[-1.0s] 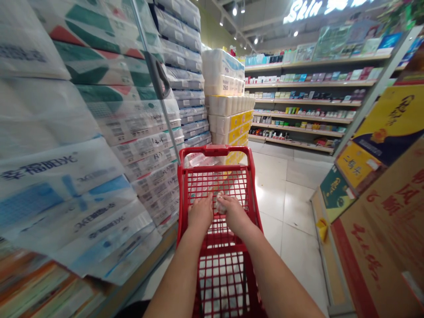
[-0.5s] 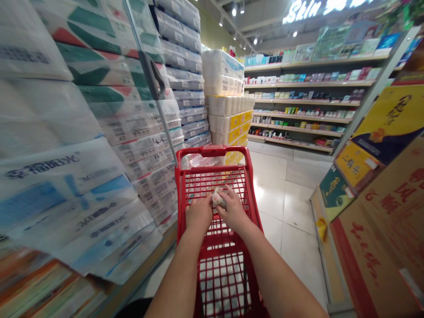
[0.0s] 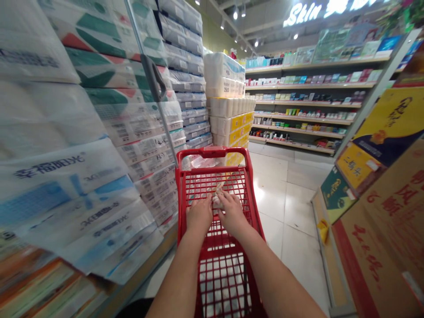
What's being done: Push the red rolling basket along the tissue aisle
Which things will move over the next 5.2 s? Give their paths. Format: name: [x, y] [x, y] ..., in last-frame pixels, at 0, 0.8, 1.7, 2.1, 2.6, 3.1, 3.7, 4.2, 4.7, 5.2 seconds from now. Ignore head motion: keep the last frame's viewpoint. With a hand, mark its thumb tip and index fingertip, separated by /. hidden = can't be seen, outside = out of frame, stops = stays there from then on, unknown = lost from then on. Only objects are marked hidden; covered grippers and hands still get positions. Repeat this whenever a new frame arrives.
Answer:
crumpled white patterned cloth: [219, 198] [225, 207] [217, 200] [218, 207] [223, 198] [221, 201] [218, 202] [220, 202] stops
right hand: [223, 209]/[217, 194] [224, 202]/[222, 204] [223, 198]/[220, 185] [217, 205]/[218, 205] [227, 203]/[222, 188] [217, 208]/[217, 199] [222, 205]/[218, 194] [221, 205]/[217, 199] [225, 207]/[217, 195] [222, 209]/[216, 198]

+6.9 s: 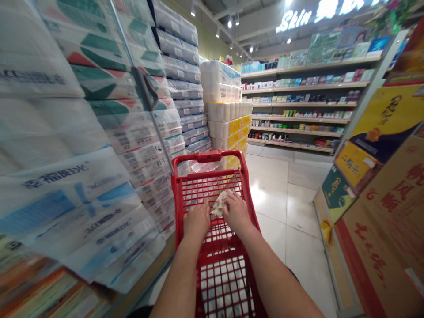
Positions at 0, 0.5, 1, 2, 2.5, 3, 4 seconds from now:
crumpled white patterned cloth: [221, 204] [223, 201] [218, 204] [213, 209] [217, 207] [220, 204] [216, 206]
left hand: [208, 208]/[208, 200] [209, 209]/[208, 201] [214, 207]/[208, 201] [211, 211]/[209, 204] [211, 215]/[208, 211] [207, 216]/[207, 209] [205, 212]/[208, 204]
right hand: [223, 208]/[222, 205] [226, 205]/[225, 206] [222, 203]/[221, 200] [218, 217]/[211, 204] [220, 217]/[216, 211] [224, 211]/[218, 205] [220, 216]/[210, 205]

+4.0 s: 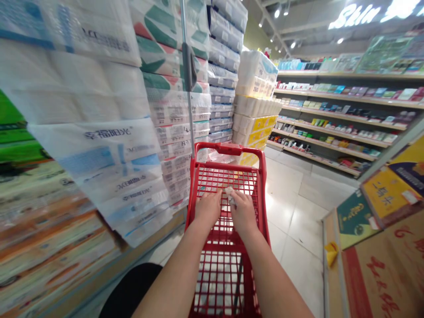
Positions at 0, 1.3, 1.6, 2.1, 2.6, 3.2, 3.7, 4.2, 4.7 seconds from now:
red plastic rolling basket: [225, 237] [224, 238] [224, 238] [223, 240] [223, 243] [221, 245] [224, 243] [224, 240] [224, 237]
crumpled white patterned cloth: [231, 196] [223, 218] [227, 206] [220, 222] [214, 242] [226, 225] [238, 211] [228, 205] [236, 195]
right hand: [233, 207]/[225, 194] [224, 224]/[218, 229] [231, 212]/[223, 207] [223, 227]/[216, 231] [220, 243]/[208, 250] [230, 229]/[224, 236] [239, 216]/[235, 215] [238, 209]/[231, 199] [239, 206]/[231, 194]

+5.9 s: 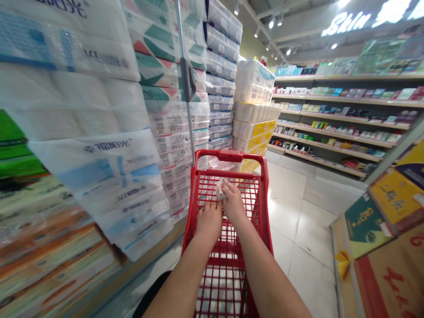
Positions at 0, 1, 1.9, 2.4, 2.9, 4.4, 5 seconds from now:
red plastic rolling basket: [226, 247] [226, 247] [225, 246] [226, 247] [227, 244] [223, 236] [229, 241]
crumpled white patterned cloth: [221, 190] [225, 186] [231, 189] [233, 192] [230, 204] [226, 205] [241, 208]
left hand: [218, 210]/[221, 202] [218, 216]/[220, 202] [220, 215]/[221, 202] [218, 217]/[221, 205] [223, 208]/[225, 205] [218, 198]/[217, 195] [223, 202]/[221, 197]
right hand: [227, 195]/[220, 186] [226, 196]/[217, 189] [238, 195]/[230, 189] [236, 198]/[228, 194] [236, 206]/[230, 205] [233, 212]/[225, 203] [246, 219]/[236, 203]

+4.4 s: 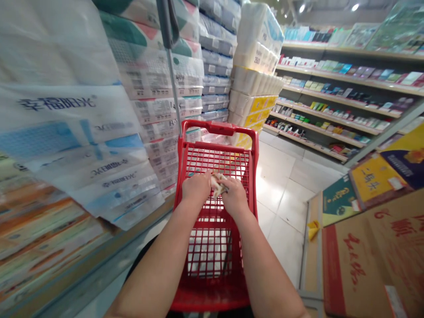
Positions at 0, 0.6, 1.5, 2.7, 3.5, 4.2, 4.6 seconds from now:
red plastic rolling basket: [213, 214] [219, 218] [222, 215] [222, 216] [221, 217] [219, 214] [217, 214]
crumpled white patterned cloth: [218, 185] [234, 188] [230, 186] [232, 200] [232, 200] [232, 200] [216, 190]
left hand: [210, 177]/[209, 174] [216, 181]/[213, 176] [218, 179]/[216, 174] [220, 180]/[217, 177] [218, 182]/[215, 180] [216, 183]/[213, 180] [227, 208]/[234, 191]
right hand: [225, 191]/[217, 182] [238, 199]/[229, 182] [234, 190]/[227, 183] [243, 183]/[236, 182] [240, 187]/[238, 177] [245, 201]/[235, 179] [240, 199]/[233, 178]

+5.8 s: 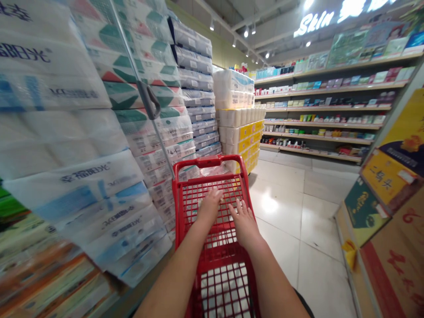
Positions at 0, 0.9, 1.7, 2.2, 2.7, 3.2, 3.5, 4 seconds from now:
crumpled white patterned cloth: [216, 193] [223, 194] [226, 182] [235, 182] [217, 179] [217, 189] [200, 186] [212, 191]
left hand: [217, 204]/[224, 192] [224, 208]/[233, 199] [228, 199]/[236, 190] [232, 191]/[240, 187] [219, 188]/[229, 181] [211, 201]/[224, 191] [204, 200]/[212, 185] [215, 204]/[223, 191]

